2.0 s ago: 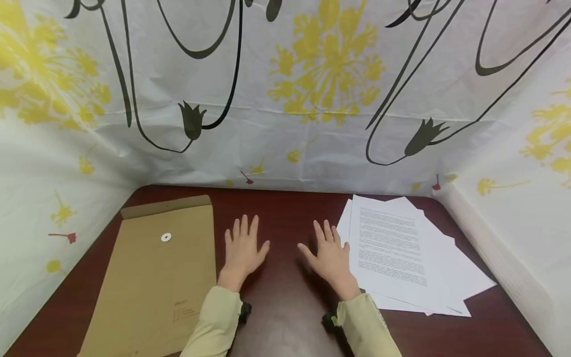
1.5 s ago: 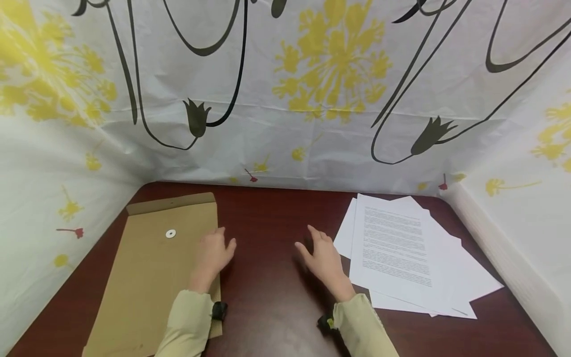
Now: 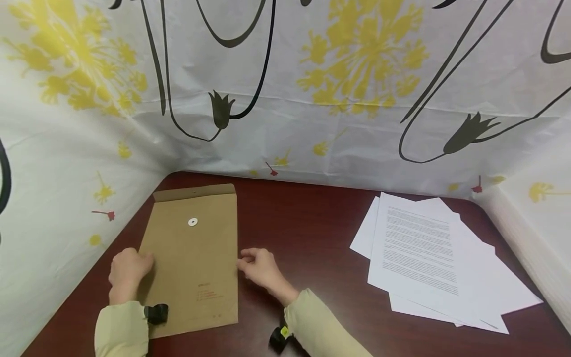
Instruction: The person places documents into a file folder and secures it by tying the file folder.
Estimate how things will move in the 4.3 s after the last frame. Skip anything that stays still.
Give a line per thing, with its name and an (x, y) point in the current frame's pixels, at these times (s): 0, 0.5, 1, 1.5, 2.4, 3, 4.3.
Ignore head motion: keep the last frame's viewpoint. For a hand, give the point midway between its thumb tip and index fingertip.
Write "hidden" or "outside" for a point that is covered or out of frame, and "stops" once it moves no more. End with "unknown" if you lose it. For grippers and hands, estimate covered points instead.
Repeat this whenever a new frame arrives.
brown paper file envelope: (188, 254) (189, 255) (200, 253) (211, 253) (245, 253) (266, 239) (276, 236)
left hand: (146, 259) (145, 252) (156, 243) (170, 237) (208, 227) (211, 235) (217, 245)
right hand: (243, 258) (242, 258) (245, 262) (256, 263) (283, 259) (308, 250) (332, 248)

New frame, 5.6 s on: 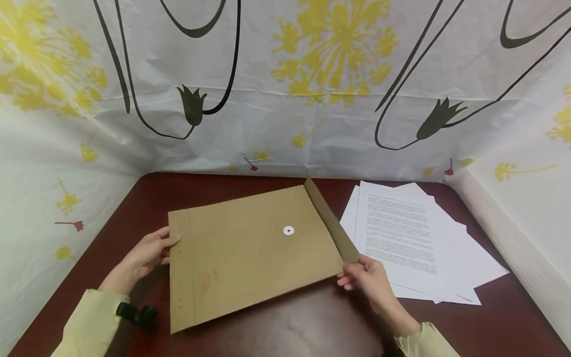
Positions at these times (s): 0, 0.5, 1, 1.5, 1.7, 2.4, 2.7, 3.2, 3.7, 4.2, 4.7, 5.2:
left hand: (187, 231) (191, 220) (197, 218) (195, 217) (196, 221) (193, 227) (198, 229) (229, 216) (297, 213) (354, 220) (367, 235) (366, 233)
right hand: (348, 267) (339, 285) (334, 288) (329, 293) (329, 293) (331, 297) (332, 298) (340, 291) (385, 275) (424, 263) (445, 268) (451, 262)

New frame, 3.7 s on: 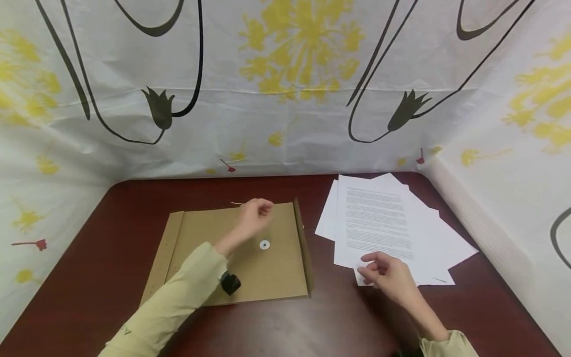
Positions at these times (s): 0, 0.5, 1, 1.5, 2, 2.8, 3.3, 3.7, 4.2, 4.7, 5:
white printed text sheet: (377, 222) (377, 222) (377, 222) (376, 221) (377, 221) (389, 220) (355, 216) (324, 212) (292, 220) (287, 222) (286, 227)
left hand: (276, 212) (333, 215) (347, 229) (346, 227) (345, 228) (342, 221) (311, 221) (281, 220) (249, 234) (245, 236) (243, 232)
right hand: (366, 266) (401, 251) (420, 254) (426, 248) (424, 244) (440, 247) (407, 241) (378, 232) (345, 235) (337, 241) (332, 254)

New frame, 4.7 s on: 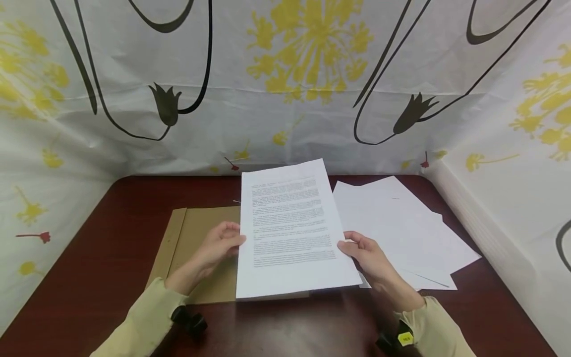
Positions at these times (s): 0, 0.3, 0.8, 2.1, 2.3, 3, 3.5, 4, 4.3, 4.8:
white printed text sheet: (291, 222) (290, 227) (290, 246) (301, 231) (295, 238) (282, 245) (296, 246) (352, 239) (379, 235) (385, 227)
left hand: (248, 235) (247, 230) (250, 231) (253, 248) (247, 247) (229, 233) (241, 234) (271, 245) (287, 247) (301, 252)
right hand: (341, 242) (336, 255) (339, 245) (351, 240) (363, 239) (357, 267) (372, 257) (432, 260) (462, 254) (480, 254)

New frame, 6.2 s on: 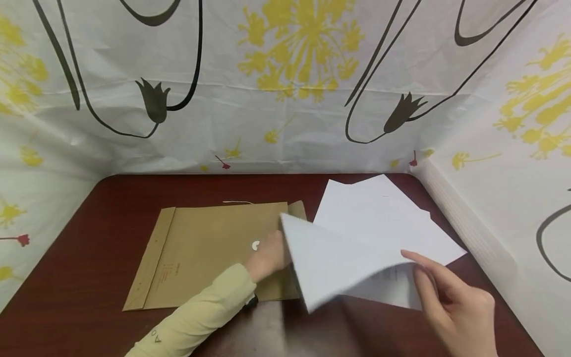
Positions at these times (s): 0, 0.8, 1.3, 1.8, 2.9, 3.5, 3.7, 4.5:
white printed text sheet: (359, 266) (367, 213) (354, 225) (357, 231) (353, 232) (346, 223) (347, 221) (337, 225)
right hand: (423, 261) (438, 224) (428, 243) (429, 252) (427, 247) (423, 233) (423, 231) (407, 231)

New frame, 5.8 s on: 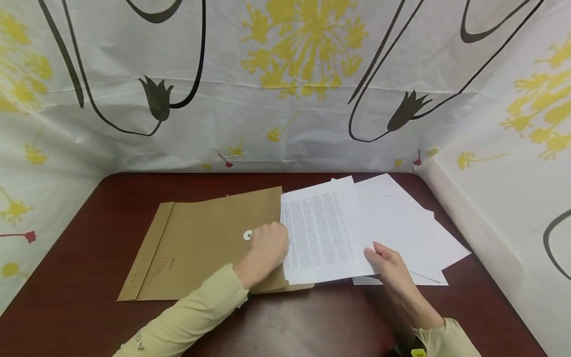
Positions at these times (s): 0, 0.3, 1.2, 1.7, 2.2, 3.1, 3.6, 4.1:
left hand: (285, 241) (284, 242) (285, 240) (286, 240) (289, 241) (289, 244) (290, 247) (295, 250)
right hand: (368, 247) (360, 255) (338, 263) (329, 262) (311, 263) (292, 265) (311, 256) (374, 248)

